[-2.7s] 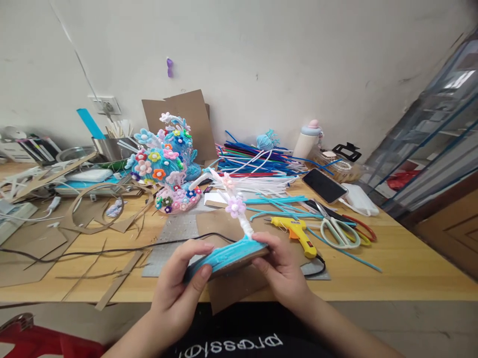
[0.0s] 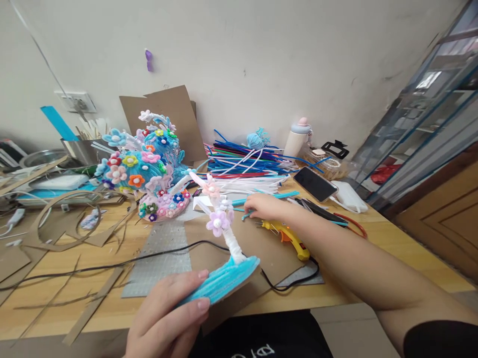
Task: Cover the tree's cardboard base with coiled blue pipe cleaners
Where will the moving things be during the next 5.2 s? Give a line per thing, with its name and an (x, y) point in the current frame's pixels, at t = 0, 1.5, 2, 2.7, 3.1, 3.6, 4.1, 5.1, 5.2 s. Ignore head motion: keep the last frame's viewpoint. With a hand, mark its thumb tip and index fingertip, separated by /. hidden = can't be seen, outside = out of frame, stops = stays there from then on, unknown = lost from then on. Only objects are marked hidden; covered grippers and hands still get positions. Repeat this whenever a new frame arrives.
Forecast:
pipe cleaner tree on blue oval base: (230, 271) (233, 254) (235, 259) (233, 258) (238, 267) (234, 265) stops
yellow hot glue gun: (288, 235) (288, 235) (288, 235) (288, 235) (288, 235) (284, 235) (326, 218) (307, 277) (308, 278)
light blue pipe cleaner: (247, 216) (230, 317) (241, 311) (374, 218) (303, 231) (283, 217) stops
left hand: (191, 303)/(206, 302) (226, 287)/(226, 296) (225, 288)/(220, 300) (211, 284)/(221, 292) (207, 292)/(223, 285) (199, 293)/(206, 289) (199, 298)/(219, 297) (206, 290)/(215, 283) (208, 292)/(217, 284)
right hand: (244, 213)/(241, 207) (240, 294)/(250, 308) (256, 287)/(269, 298) (305, 250)/(295, 241) (266, 202)/(264, 195) (292, 247)/(295, 247) (325, 239)/(320, 231) (279, 277)/(271, 263) (279, 279)/(271, 264)

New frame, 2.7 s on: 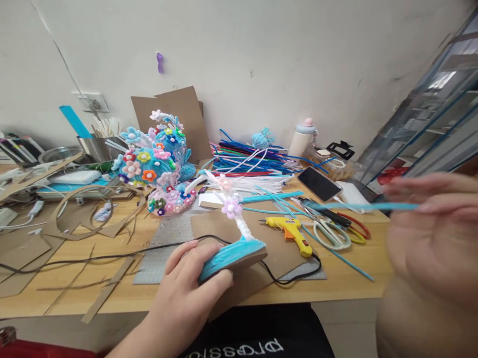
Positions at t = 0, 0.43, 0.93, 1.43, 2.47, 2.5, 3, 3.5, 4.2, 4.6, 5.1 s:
pipe cleaner tree on blue oval base: (239, 248) (244, 256) (239, 254) (240, 255) (238, 251) (239, 251) (246, 264) (243, 261) (238, 253) stops
yellow hot glue gun: (291, 230) (291, 230) (288, 230) (329, 211) (310, 260) (311, 261) (311, 269) (310, 270) (298, 263) stops
light blue pipe cleaner: (370, 206) (306, 226) (287, 212) stops
left hand: (218, 271)/(227, 278) (214, 278)/(229, 270) (207, 279)/(214, 273) (206, 284)/(225, 282) (214, 275)/(222, 268) (216, 277)/(224, 269) (228, 296)/(232, 285) (219, 280)/(218, 287) (217, 262)/(218, 267) (226, 264)/(227, 257) (204, 276)/(225, 273)
right hand: (307, 244)/(298, 236) (269, 199)/(268, 193) (294, 243)/(298, 244) (327, 234)/(323, 227) (282, 267)/(274, 255) (282, 269)/(274, 256) (290, 272)/(277, 260) (279, 279)/(274, 258) (270, 266)/(267, 263) (272, 275)/(265, 263) (270, 272)/(264, 260)

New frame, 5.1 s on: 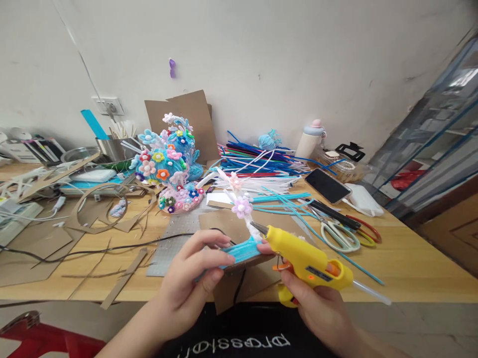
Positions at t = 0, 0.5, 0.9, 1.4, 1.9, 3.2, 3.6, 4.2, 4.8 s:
yellow hot glue gun: (305, 259) (307, 260) (308, 258) (334, 266) (317, 323) (315, 314) (321, 313) (330, 312) (315, 313)
left hand: (215, 267)/(235, 265) (218, 271)/(229, 268) (224, 263)/(224, 264) (237, 255)/(226, 256) (242, 253)/(232, 256) (241, 252)/(230, 254) (239, 251)/(228, 254) (238, 253)/(227, 254) (235, 252)/(226, 255)
right hand: (277, 268)/(271, 257) (276, 269)/(271, 251) (279, 267)/(271, 255) (294, 273)/(284, 261) (301, 353)/(298, 312) (291, 327)/(302, 316) unknown

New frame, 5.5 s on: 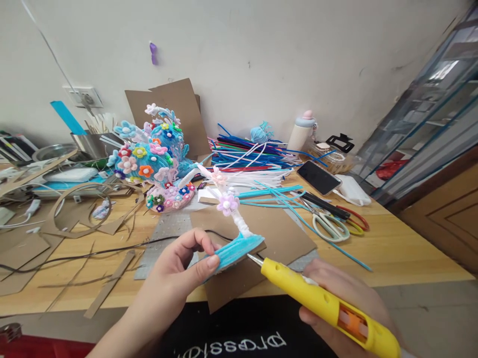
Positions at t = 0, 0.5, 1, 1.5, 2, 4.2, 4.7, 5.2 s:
pipe cleaner tree on blue oval base: (238, 245) (236, 245) (236, 249) (232, 250) (230, 250) hidden hidden hidden
yellow hot glue gun: (323, 301) (329, 291) (323, 306) (322, 296) (322, 286) (298, 268) (306, 227) (289, 232)
left hand: (221, 254)/(210, 259) (213, 255)/(202, 258) (208, 262)/(199, 266) (203, 259)/(190, 266) (199, 258)/(186, 265) unknown
right hand: (294, 308)/(310, 309) (309, 298)/(317, 302) (303, 322)/(300, 299) (305, 309)/(306, 304) (307, 292)/(318, 300) (292, 272)/(301, 288) (303, 227)/(308, 247) (280, 203)/(283, 204)

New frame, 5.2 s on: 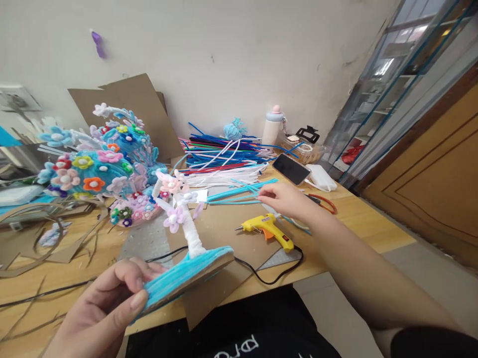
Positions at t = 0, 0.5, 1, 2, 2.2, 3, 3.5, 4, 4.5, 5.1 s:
pipe cleaner tree on blue oval base: hidden (200, 259) (196, 259) (200, 262) (201, 263) (203, 266) (207, 266) stops
light blue pipe cleaner: (254, 196) (247, 195) (220, 230) (208, 300) (200, 309) (195, 297) (198, 293) (220, 289) (223, 277) (227, 270)
right hand: (256, 201)/(259, 201) (226, 198)/(225, 193) (243, 218)/(227, 223) (229, 281)/(229, 296) (222, 289)/(222, 299) (219, 276)/(214, 292) (218, 276)/(214, 289) (236, 277)/(233, 294) (230, 268)/(236, 288) (240, 262)/(240, 275)

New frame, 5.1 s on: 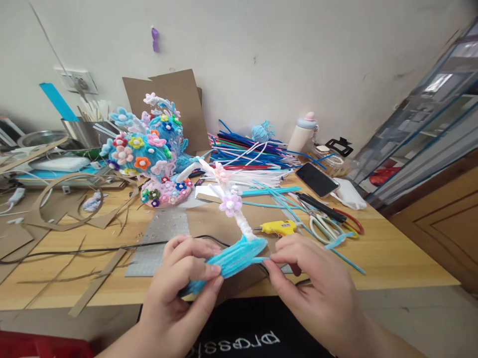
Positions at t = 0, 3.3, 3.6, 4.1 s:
pipe cleaner tree on blue oval base: (242, 250) (209, 266) (216, 260) (219, 264)
light blue pipe cleaner: (265, 260) (255, 259) (263, 268) (261, 268)
right hand: (271, 256)/(272, 268) (254, 258)/(244, 255) stops

